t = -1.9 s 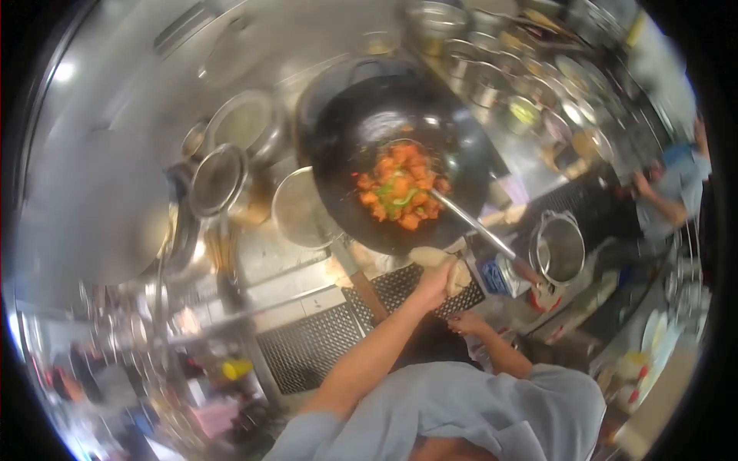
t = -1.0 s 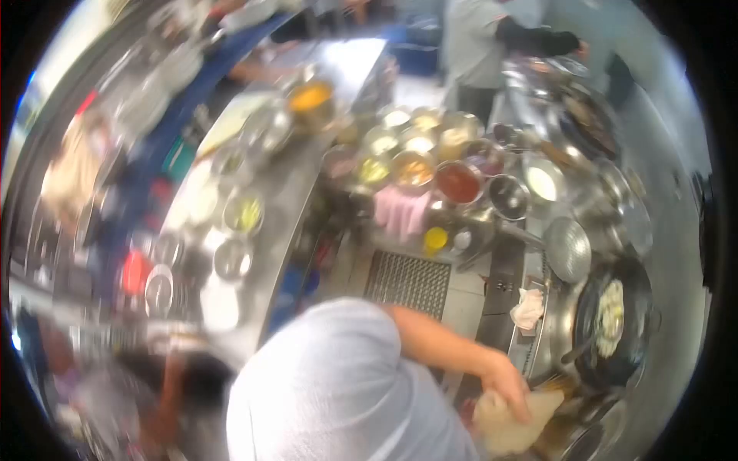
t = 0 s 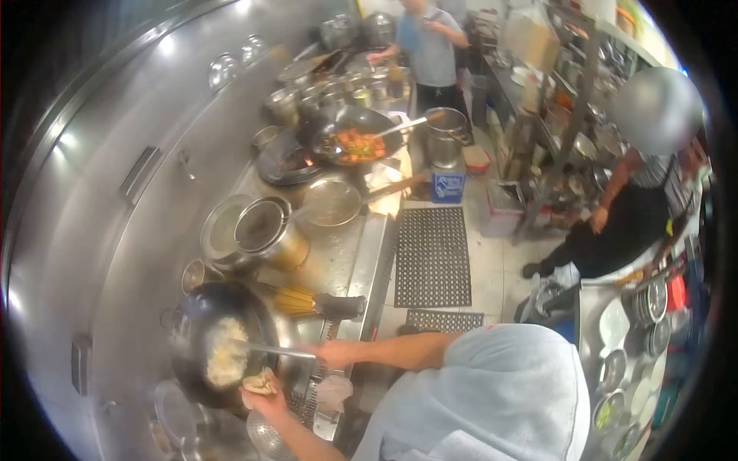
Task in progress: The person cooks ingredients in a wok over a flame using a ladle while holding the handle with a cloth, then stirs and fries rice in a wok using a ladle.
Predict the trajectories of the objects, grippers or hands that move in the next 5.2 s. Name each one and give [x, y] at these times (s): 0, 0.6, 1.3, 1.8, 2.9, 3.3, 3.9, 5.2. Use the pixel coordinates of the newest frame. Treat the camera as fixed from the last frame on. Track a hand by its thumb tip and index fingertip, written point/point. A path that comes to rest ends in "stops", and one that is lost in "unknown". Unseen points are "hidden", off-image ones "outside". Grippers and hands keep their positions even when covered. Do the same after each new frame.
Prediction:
beige cloth: [261, 383] [257, 385] [571, 340] [620, 351] [511, 334] [439, 370] [356, 428] [270, 392]
long metal ladle with wooden grip: [277, 350] [283, 357] [283, 357] [283, 357] [283, 357] [283, 357] [283, 357] [216, 374]
set of three white paper bowls: [648, 383] [648, 383] [648, 383] [648, 383] [615, 313] [640, 308] hidden hidden
left hand: [241, 383]/[253, 375] [258, 364]/[257, 362] [569, 346]/[586, 321] [615, 353]/[626, 350] [513, 336]/[516, 318] [438, 371]/[441, 375] [332, 437]/[349, 415] [261, 395]/[262, 387]
right hand: [327, 362]/[302, 345] [387, 205]/[393, 200] [615, 438]/[615, 440] [614, 450]/[617, 454] [607, 315]/[608, 311] [592, 361]/[581, 347] [274, 447]/[233, 411] [177, 378]/[179, 369]

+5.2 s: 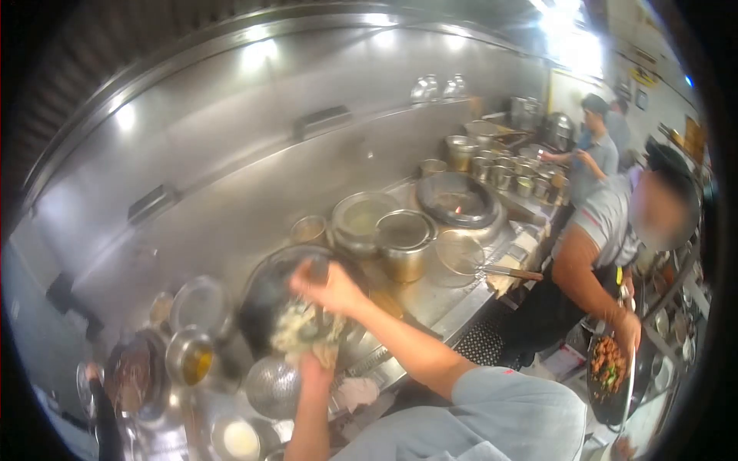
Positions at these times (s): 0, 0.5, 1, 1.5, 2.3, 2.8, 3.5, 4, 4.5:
beige cloth: [324, 355] [313, 366] [335, 396] [313, 368] [303, 346] [321, 364] [342, 393] [316, 370] [303, 349]
black wok with fried rice: [300, 302] [299, 302] [306, 321] [298, 305] [289, 299] [302, 313] [307, 320] [296, 310] [296, 296]
long metal ladle with wooden grip: [316, 309] [283, 285] [291, 253] [298, 247] [282, 265] [303, 268] [286, 238] [295, 248] [310, 234]
left hand: [315, 352]/[321, 347] [327, 364]/[327, 359] [322, 372]/[332, 380] [319, 361]/[320, 364] [304, 339]/[309, 344] [317, 350]/[323, 354] [333, 373]/[334, 374] [318, 362]/[326, 368] [307, 344]/[313, 343]
right hand: [295, 286]/[298, 281] [265, 237]/[264, 237] [277, 199]/[277, 199] [281, 175]/[283, 173] [273, 225]/[274, 225] [290, 217]/[291, 217] [268, 181]/[267, 183] [266, 189]/[266, 191] [305, 188]/[304, 184]

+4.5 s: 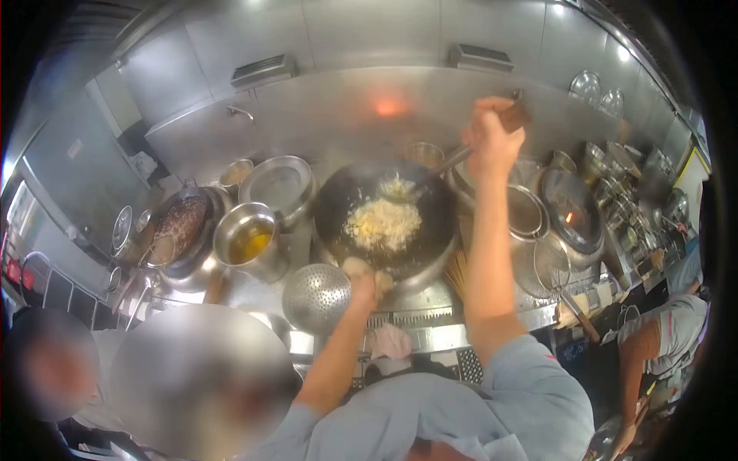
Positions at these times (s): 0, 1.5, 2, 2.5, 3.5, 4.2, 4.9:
beige cloth: [369, 275] [381, 276] [386, 277] [387, 277] [386, 286] [381, 336] [372, 299]
black wok with fried rice: [385, 217] [417, 230] [417, 232] [410, 230] [383, 228] [387, 247] [384, 225]
long metal ladle with wooden grip: [444, 166] [419, 262] [419, 262] [419, 262] [411, 202] [402, 166] [401, 193]
left hand: [375, 272]/[381, 275] [383, 276]/[384, 277] [389, 260]/[397, 262] [391, 264]/[393, 267] [393, 276]/[398, 279] [383, 301]/[386, 308] [380, 285]/[385, 291]
right hand: [472, 115]/[472, 111] [444, 406]/[441, 406] [555, 362]/[554, 356] [495, 335]/[517, 303] [426, 137]/[422, 136] [404, 91]/[401, 96] [418, 141]/[416, 143]

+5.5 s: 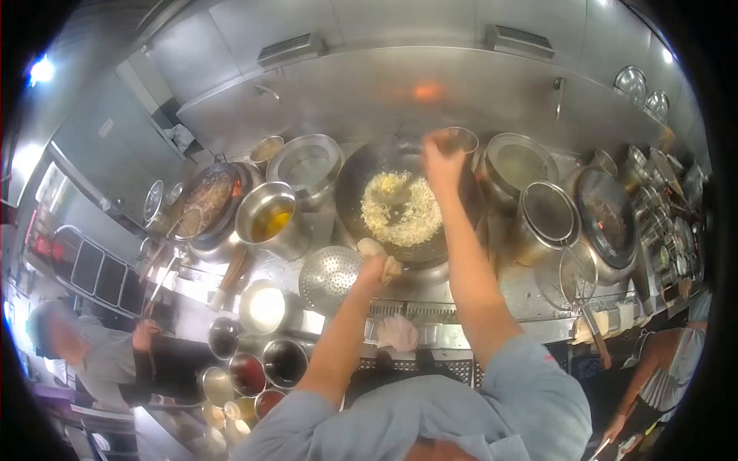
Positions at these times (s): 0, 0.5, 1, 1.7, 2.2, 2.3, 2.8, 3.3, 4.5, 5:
beige cloth: [381, 258] [384, 262] [383, 261] [387, 270] [384, 312] [384, 274] [385, 289] [382, 309] [388, 273] [377, 315]
black wok with fried rice: [404, 203] [403, 201] [399, 204] [399, 211] [397, 238] [396, 219] [401, 213] [402, 232] [399, 209] [390, 241]
long metal ladle with wooden grip: [413, 179] [436, 169] [413, 163] [427, 199] [434, 151] [423, 178] [416, 167] [434, 161] [430, 195] [426, 153]
left hand: [386, 252]/[393, 256] [391, 255]/[395, 261] [389, 253]/[395, 257] [394, 263]/[400, 266] [391, 300]/[397, 299] [394, 286]/[397, 290] [395, 290]/[399, 292] [388, 285]/[390, 293] [392, 262]/[399, 262] [388, 291]/[394, 301]
right hand: [428, 139]/[426, 139] [447, 118]/[445, 118] [405, 97]/[406, 99] [434, 141]/[433, 138] [453, 77]/[453, 82] [427, 91]/[427, 93] [421, 98]/[421, 95] [450, 75]/[450, 71] [462, 146]/[466, 146] [436, 64]/[435, 65]

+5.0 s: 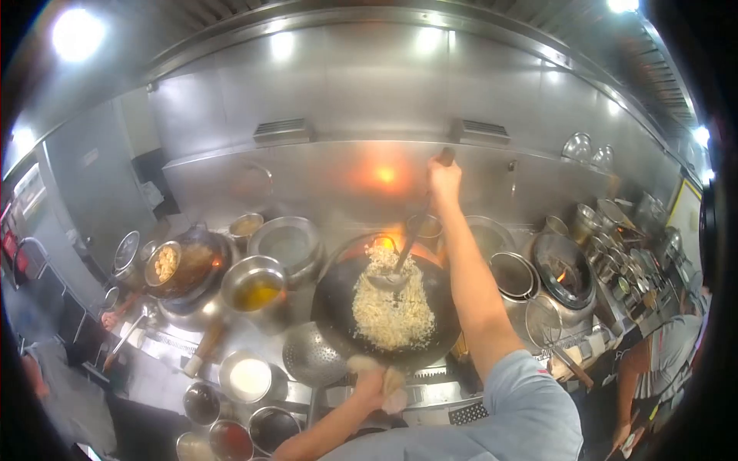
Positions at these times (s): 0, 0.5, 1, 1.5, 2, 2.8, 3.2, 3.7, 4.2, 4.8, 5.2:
beige cloth: [378, 372] [375, 340] [373, 350] [367, 327] [369, 330] [372, 331] [377, 341] [384, 378] [376, 340] [368, 327] [367, 326]
black wok with fried rice: [386, 308] [383, 290] [385, 286] [384, 281] [386, 281] [390, 281] [386, 292] [388, 314] [386, 295] [382, 283] [381, 283]
long metal ladle with wooden grip: [413, 234] [409, 263] [407, 244] [412, 255] [416, 256] [434, 258] [416, 263] [411, 226] [411, 266] [396, 256] [380, 256]
left hand: [386, 351]/[393, 359] [388, 348]/[392, 351] [382, 349]/[389, 349] [372, 322]/[378, 326] [372, 323]/[380, 329] [375, 326]/[382, 330] [380, 335]/[388, 336] [392, 366]/[392, 362] [380, 342]/[384, 346] [372, 324]/[373, 328] [373, 322]/[375, 325]
right hand: [432, 161]/[430, 162] [410, 191]/[410, 192] [418, 189]/[419, 191] [420, 202]/[420, 201] [438, 202]/[438, 201] [470, 210]/[471, 210] [433, 215]/[434, 216] [425, 154]/[425, 153] [414, 186]/[415, 189] [396, 200]/[395, 197] [383, 207]/[383, 206]

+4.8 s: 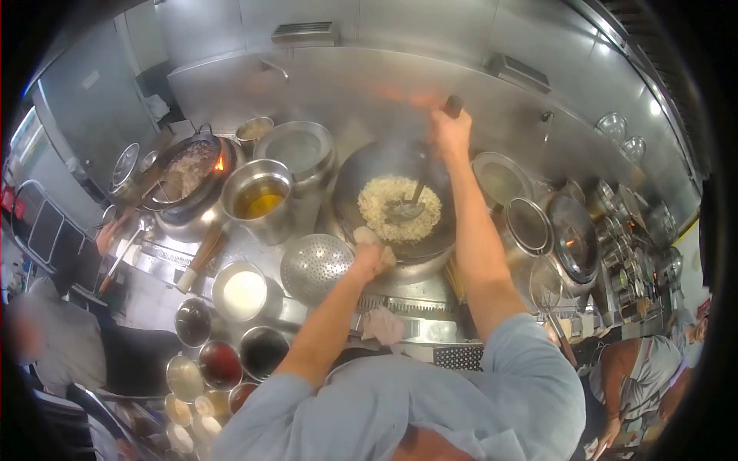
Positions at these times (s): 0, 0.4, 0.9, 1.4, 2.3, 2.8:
beige cloth: [376, 247] [375, 246] [375, 246] [378, 259] [377, 294] [375, 298]
black wok with fried rice: [398, 202] [397, 202] [398, 202] [394, 213] [401, 221] [401, 226]
long metal ladle with wooden grip: [424, 173] [405, 170] [469, 176] [452, 191] [445, 160] [456, 226]
left hand: [381, 244]/[381, 249] [382, 243]/[384, 246] [385, 240]/[388, 243] [386, 258]/[389, 256] [384, 291]/[389, 295] [380, 282]/[385, 283]
right hand: [434, 112]/[433, 109] [417, 117]/[418, 117] [514, 135]/[512, 136] [482, 117]/[482, 117] [466, 105]/[465, 106] [473, 238]/[476, 230]

